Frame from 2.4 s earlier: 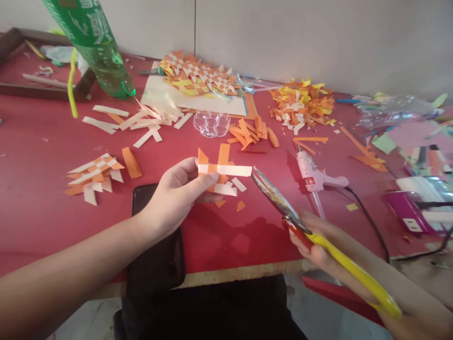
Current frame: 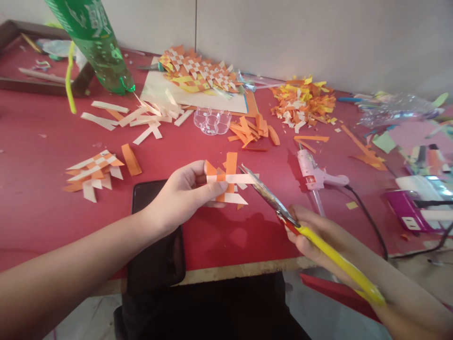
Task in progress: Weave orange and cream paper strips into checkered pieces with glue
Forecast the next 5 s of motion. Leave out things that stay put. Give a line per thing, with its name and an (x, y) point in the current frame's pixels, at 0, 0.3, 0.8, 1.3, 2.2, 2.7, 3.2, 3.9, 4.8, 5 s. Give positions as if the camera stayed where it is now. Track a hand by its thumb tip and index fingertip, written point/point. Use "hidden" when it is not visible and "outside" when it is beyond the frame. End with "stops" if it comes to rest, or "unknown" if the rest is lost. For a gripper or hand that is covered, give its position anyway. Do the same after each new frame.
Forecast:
orange and cream woven paper piece: (222, 183) (222, 183) (219, 179) (219, 174) (219, 170) (223, 175) (225, 176) (224, 176) (220, 170) (207, 153)
scissors with yellow and red handles: (287, 217) (288, 217) (286, 218) (293, 220) (284, 231) (281, 234) (281, 233) (282, 232) (286, 218) (287, 215)
left hand: (230, 181)/(225, 182) (230, 180)/(224, 182) (226, 179)/(221, 178) (228, 177)/(225, 177) (221, 171)/(216, 165) (229, 179)/(220, 171) (234, 184)/(223, 174) (235, 182)/(222, 174) (225, 172)/(216, 167) (215, 160)/(208, 165)
right hand: (290, 235)/(290, 235) (292, 233)/(292, 235) (287, 235)/(304, 241) (303, 240)/(304, 243) (287, 253)/(307, 257) (291, 257)/(291, 253) unknown

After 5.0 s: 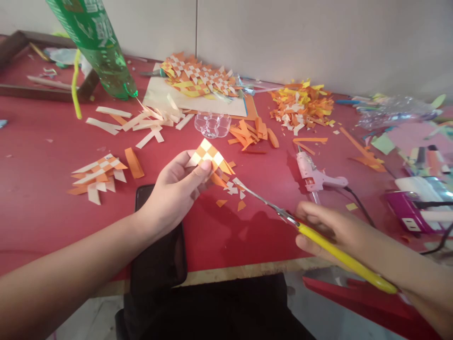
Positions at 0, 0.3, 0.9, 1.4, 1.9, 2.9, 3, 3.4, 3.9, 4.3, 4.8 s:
orange and cream woven paper piece: (208, 157) (237, 193) (227, 180) (213, 165) (189, 137) (209, 150) stops
scissors with yellow and red handles: (287, 216) (292, 214) (274, 199) (270, 191) stops
clear flower-shaped plastic box: (212, 124) (212, 124) (212, 124) (212, 124) (219, 118) (221, 143) (222, 142) (222, 143) (222, 143) (223, 144) (220, 140)
left hand: (216, 163)/(209, 168) (239, 193)/(229, 195) (224, 174)/(218, 178) (204, 160)/(205, 162) (187, 143)/(187, 136) (212, 160)/(208, 153) (212, 162)/(209, 153) (213, 164)/(210, 154) (213, 164)/(210, 155) (214, 166)/(213, 155) (212, 160)/(209, 150)
right hand: (290, 243)/(313, 233) (304, 225)/(316, 244) (274, 213)/(287, 210) (260, 148)/(251, 154) (233, 133)/(228, 139) (226, 169)/(226, 171) (226, 170)/(227, 173) (226, 171)/(228, 175) (227, 170)/(228, 174) (226, 172)/(229, 177) (223, 170)/(230, 170)

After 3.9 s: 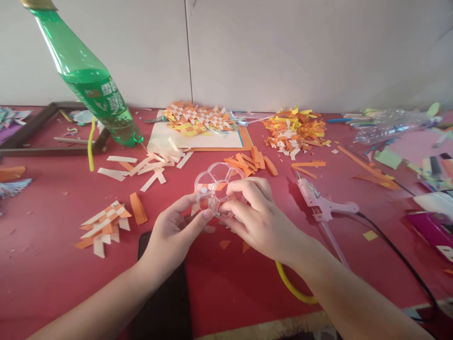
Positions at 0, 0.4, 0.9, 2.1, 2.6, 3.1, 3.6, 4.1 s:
orange and cream woven paper piece: (210, 194) (209, 193) (207, 193) (192, 189) (205, 191) stops
clear flower-shaped plastic box: (219, 187) (219, 188) (216, 186) (202, 178) (214, 185) stops
left hand: (212, 209)/(209, 196) (212, 211)/(211, 197) (210, 206)/(207, 191) (194, 195)/(191, 182) (207, 205)/(204, 192) (209, 208)/(209, 192) stops
right hand: (226, 212)/(228, 215) (225, 214)/(229, 218) (222, 213)/(229, 213) (214, 237)/(216, 239) (230, 216)/(223, 210) (227, 215)/(223, 214) (225, 212)/(225, 217) (224, 215)/(225, 213)

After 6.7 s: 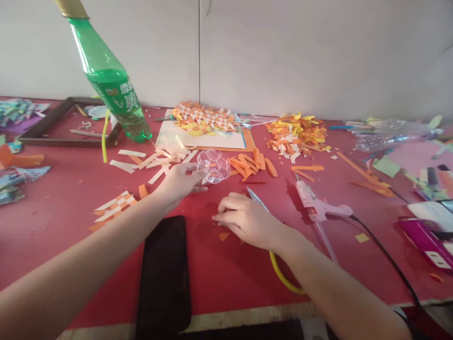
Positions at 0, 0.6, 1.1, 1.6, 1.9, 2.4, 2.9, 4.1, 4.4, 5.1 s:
orange and cream woven paper piece: hidden hidden (232, 212) (223, 203) (221, 206) (219, 208) (220, 209) (196, 185) (202, 189) (222, 211)
pink hot glue gun: (314, 204) (314, 204) (314, 205) (296, 220) (277, 235) (278, 234) (278, 234) (308, 208) stops
tiny googly eye: hidden (216, 223) hidden hidden hidden hidden hidden (214, 224) (220, 222) (238, 216)
left hand: (214, 168)/(209, 171) (199, 170)/(190, 181) (230, 211)/(219, 198) (221, 203)/(216, 198) (224, 207)/(219, 207) (228, 207)/(221, 210) (226, 209)/(220, 211) (197, 184)/(189, 189) (200, 188)/(196, 192) (220, 206)/(216, 209)
right hand: (219, 218)/(214, 222) (330, 193)/(318, 184) (324, 210)/(319, 195) unknown

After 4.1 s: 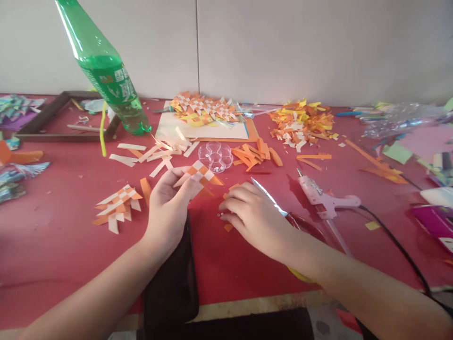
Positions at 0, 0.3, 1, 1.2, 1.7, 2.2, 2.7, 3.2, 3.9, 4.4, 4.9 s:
orange and cream woven paper piece: (199, 175) (206, 179) (227, 201) (234, 207) (236, 209) (238, 208) (237, 207) (239, 206) (240, 208) (235, 213) (228, 201)
tiny googly eye: (219, 215) (225, 213) (245, 205) hidden hidden hidden (244, 200) hidden hidden (242, 204) hidden
left hand: (201, 174)/(192, 179) (204, 178)/(199, 182) (225, 196)/(221, 199) (235, 202)/(230, 206) (239, 207)/(237, 210) (240, 207)/(243, 208) (236, 203)/(241, 205) (239, 210)/(245, 207) (240, 213)/(247, 207) (234, 200)/(221, 183) (232, 205)/(227, 193)
right hand: (224, 213)/(223, 215) (226, 211)/(226, 217) (243, 211)/(247, 204) (249, 208)/(247, 204) (242, 209)/(242, 205) (244, 209)/(241, 203) (246, 216)/(248, 186) (247, 209)/(247, 204) (248, 213)/(251, 212) (254, 209)/(246, 196) (241, 205)/(240, 202)

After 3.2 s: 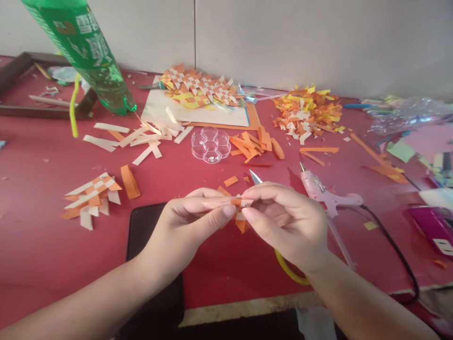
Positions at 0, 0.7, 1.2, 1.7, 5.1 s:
orange and cream woven paper piece: (235, 205) (236, 207) (229, 211) (222, 197) (219, 198)
pink hot glue gun: (321, 194) (321, 194) (321, 194) (321, 194) (307, 190)
left hand: (235, 209)/(242, 206) (235, 212)/(245, 207) (229, 197)/(215, 176) (227, 203)/(222, 188) (223, 196)/(214, 196)
right hand: (244, 209)/(245, 204) (245, 212)/(249, 213) (252, 209)/(244, 194) (237, 202)/(236, 198) (324, 199)/(309, 185)

